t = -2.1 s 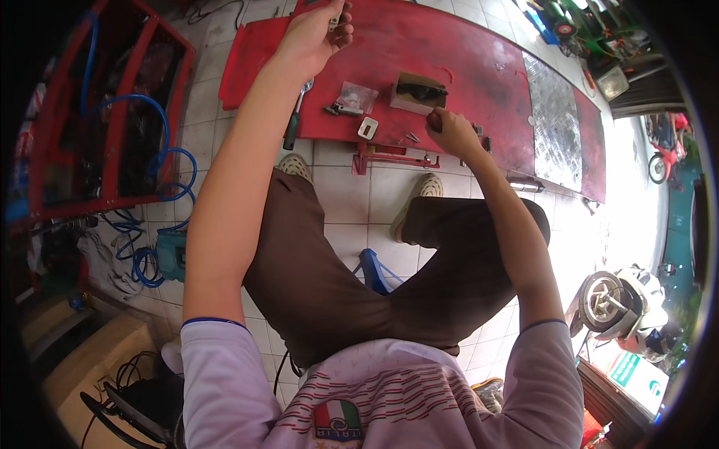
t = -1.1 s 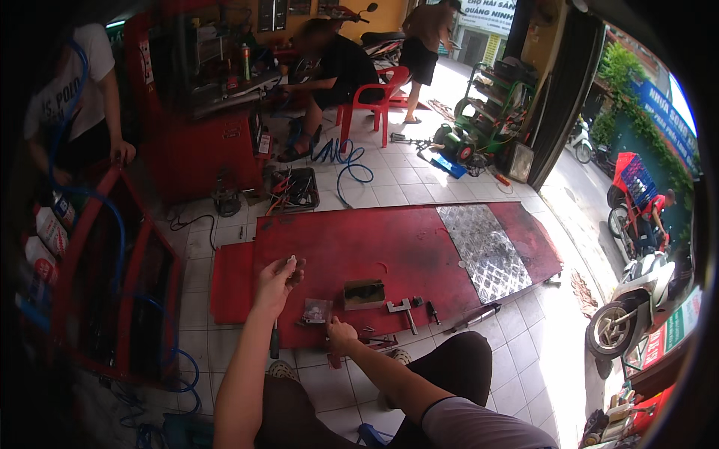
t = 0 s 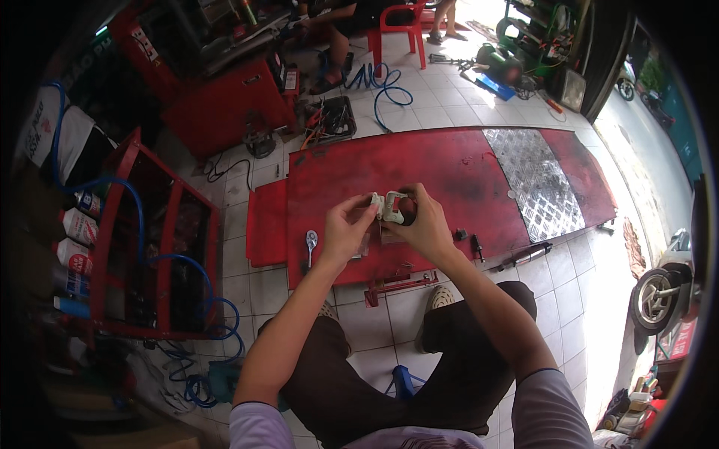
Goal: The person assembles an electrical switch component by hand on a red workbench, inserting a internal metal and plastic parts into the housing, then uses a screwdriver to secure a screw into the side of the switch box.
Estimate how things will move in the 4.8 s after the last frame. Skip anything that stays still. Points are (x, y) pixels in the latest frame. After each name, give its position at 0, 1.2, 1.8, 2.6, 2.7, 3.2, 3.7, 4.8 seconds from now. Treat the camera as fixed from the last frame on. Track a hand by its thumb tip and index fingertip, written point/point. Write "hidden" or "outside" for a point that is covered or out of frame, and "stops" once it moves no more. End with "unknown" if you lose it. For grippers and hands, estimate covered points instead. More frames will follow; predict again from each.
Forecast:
white plastic switch housing: (393, 207) (380, 224) (389, 226) (388, 228) (387, 226) (404, 220) (414, 226) (408, 217)
white switch insert with metal contacts: (376, 205) (380, 223) (389, 225) (388, 227) (387, 225) hidden hidden hidden
screwdriver with red-brown handle: (408, 209) (400, 232) (409, 233) (408, 234) (408, 232) (436, 228) (442, 236) (448, 227)
left hand: (375, 205)/(373, 195) (381, 220)/(382, 215) (386, 220)/(388, 215) (389, 230)/(387, 216) (387, 227)/(386, 214) (397, 226)/(400, 204) (394, 228)/(407, 212) (394, 230)/(401, 197)
right hand: (388, 224)/(402, 193) (379, 241)/(385, 205) (390, 245)/(394, 204) (392, 247)/(393, 206) (391, 243)/(392, 203) (420, 226)/(421, 202) (428, 225)/(427, 210) (421, 231)/(423, 199)

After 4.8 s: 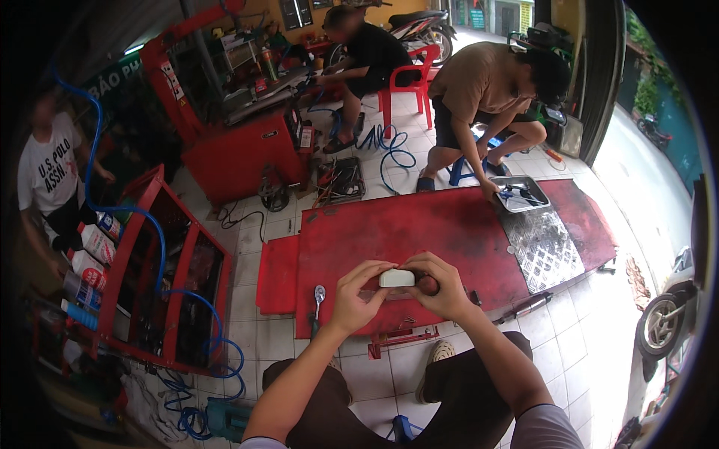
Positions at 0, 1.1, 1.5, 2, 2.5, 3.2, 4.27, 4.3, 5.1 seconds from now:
white plastic switch housing: (397, 278) (404, 274) (403, 270) (401, 274) (399, 276) (394, 279) (382, 277) (380, 282) (382, 273)
white switch insert with metal contacts: hidden hidden hidden (401, 278) (399, 278) (394, 280) (382, 277) (380, 282) (382, 273)
screwdriver with red-brown handle: (427, 285) (430, 279) (428, 277) (431, 280) (429, 280) (420, 284) (408, 282) (406, 287) (405, 281)
left hand: (387, 288)/(392, 264) (396, 282)/(400, 265) (399, 280)/(400, 260) (400, 276)/(397, 264) (396, 273)/(393, 265) (396, 276)/(398, 270) (382, 279)/(384, 274) (380, 280)/(382, 274) (384, 269)/(387, 263)
right hand: (407, 288)/(407, 265) (414, 284)/(414, 264) (412, 280)/(412, 259) (411, 284)/(412, 262) (409, 291)/(412, 260) (401, 294)/(404, 263) (389, 297)/(390, 268) (387, 297)/(388, 268) (390, 286)/(393, 261)

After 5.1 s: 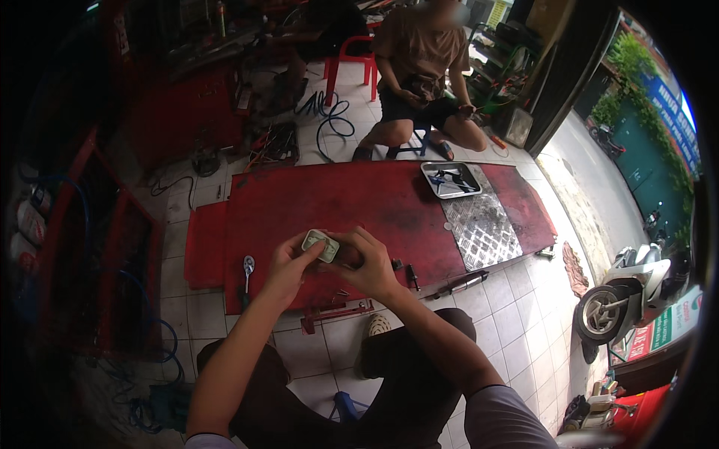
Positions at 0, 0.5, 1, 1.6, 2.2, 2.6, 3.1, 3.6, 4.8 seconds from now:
white plastic switch housing: (320, 246) (317, 256) (273, 252) (255, 249) (252, 256) (260, 249) (271, 248) (275, 251) (298, 245)
white switch insert with metal contacts: (320, 246) (317, 256) (273, 252) (255, 249) (252, 256) (260, 249) (271, 249) (275, 251) (298, 245)
screwdriver with red-brown handle: (349, 256) (363, 269) (340, 284) (328, 285) (337, 289) (352, 277) stops
left hand: (322, 241)/(326, 234) (318, 254)/(319, 249) (276, 246)/(278, 242) (255, 245)/(258, 242) (252, 251)/(255, 247) (261, 245)/(262, 240) (270, 244)/(270, 238) (273, 248)/(274, 242) (301, 254)/(298, 236)
right hand: (330, 262)/(334, 232) (330, 276)/(334, 246) (331, 280)/(341, 265) (336, 275)/(345, 260) (346, 284)/(341, 275) (352, 300)/(348, 291) (343, 294)/(342, 287) (331, 287)/(332, 284) (324, 294)/(323, 287)

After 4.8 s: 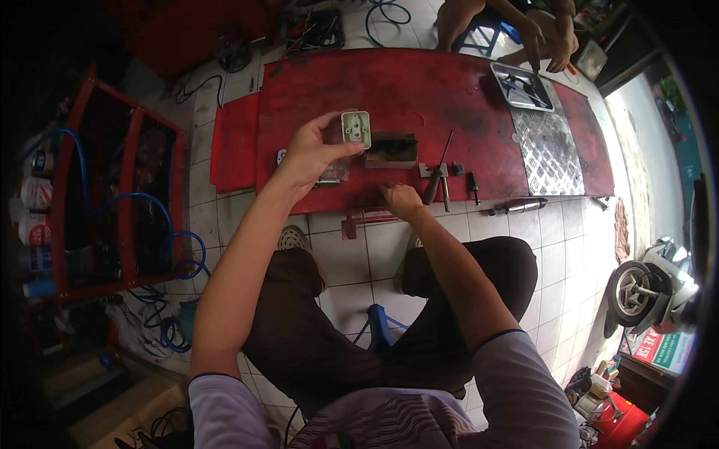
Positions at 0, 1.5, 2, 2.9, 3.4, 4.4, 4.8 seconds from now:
white plastic switch housing: (356, 130) (381, 159) (368, 143) (391, 165) (403, 172) (386, 133) (381, 144)
white switch insert with metal contacts: (356, 130) (381, 159) (370, 146) hidden hidden (386, 135) (383, 146)
small metal screw: hidden (405, 145) (387, 151) hidden hidden (431, 121) (405, 144)
left hand: (362, 144)/(357, 116) (374, 134)/(383, 149) (377, 151)/(378, 131) (374, 171)/(367, 166) (370, 182)/(376, 200) (399, 139)/(389, 121) (397, 146)/(390, 123)
right hand: (382, 199)/(382, 189) (412, 150)/(416, 140) (398, 151)/(401, 140) (428, 174)/(449, 169) (433, 169)/(451, 166) (438, 132)/(444, 119) (421, 148)/(421, 133)

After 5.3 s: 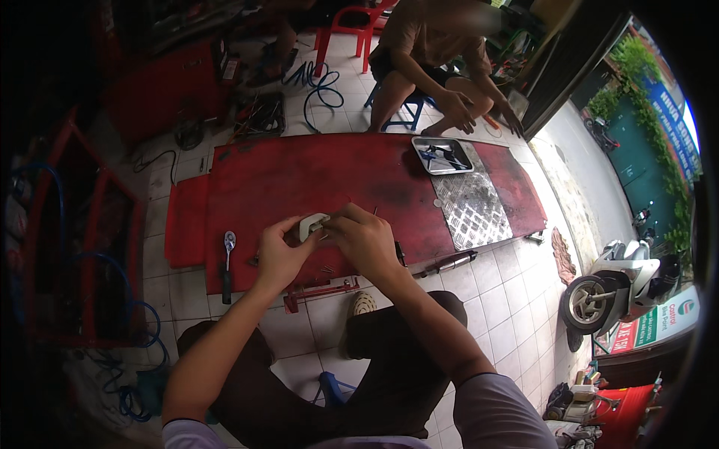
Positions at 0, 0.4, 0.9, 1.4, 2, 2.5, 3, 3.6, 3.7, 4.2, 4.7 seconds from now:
white plastic switch housing: (313, 227) (304, 229) (304, 232) (305, 229) (293, 234) (288, 246) (268, 219) (236, 208) (237, 208) (256, 207) (250, 226)
white switch insert with metal contacts: (317, 228) (305, 230) (305, 232) (305, 229) (293, 234) (290, 247) (270, 219) (237, 208) (238, 208) (258, 207) (251, 226)
small metal screw: (324, 226) (313, 228) (313, 228) (315, 227) (302, 227) hidden hidden hidden hidden hidden hidden
left hand: (319, 231)/(316, 219) (307, 232)/(306, 224) (307, 231)/(309, 228) (308, 230)/(310, 225) (293, 233)/(300, 229) (287, 246)/(294, 244) (265, 220)/(273, 217) (233, 207)/(244, 203) (234, 208)/(245, 204) (253, 207)/(263, 200) (246, 224)/(254, 217)
right hand: (334, 230)/(330, 223) (322, 234)/(319, 226) (320, 233)/(321, 226) (325, 230)/(321, 223) (312, 234)/(305, 223) (320, 238)/(320, 229) (294, 275)/(306, 272) (293, 275)/(301, 272) (293, 277)/(300, 274) (300, 256)/(307, 248) (295, 224)/(302, 222)

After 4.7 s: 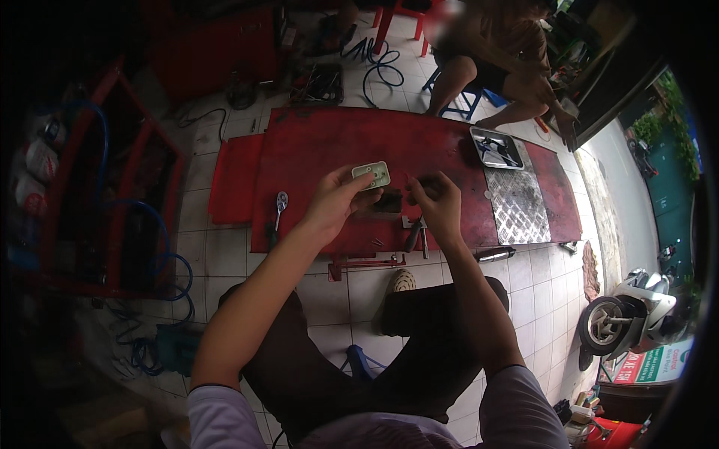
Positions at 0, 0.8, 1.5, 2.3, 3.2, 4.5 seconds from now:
white plastic switch housing: (371, 175) (421, 191) (422, 208) (431, 207) (401, 203) (417, 221)
white switch insert with metal contacts: (372, 175) (422, 192) (423, 209) (432, 208) (401, 203) hidden
small metal screw: (411, 177) (431, 190) (437, 197) (443, 195) (408, 205) hidden
left hand: (370, 172)/(374, 168) (425, 194)/(420, 181) (427, 193)/(427, 192) (434, 190)/(436, 190) (395, 187)/(407, 188) (425, 196)/(429, 198)
right hand: (412, 182)/(415, 182) (436, 192)/(437, 185) (441, 200)/(443, 192) (447, 195)/(447, 185) (416, 211)/(412, 202) (434, 225)/(433, 216)

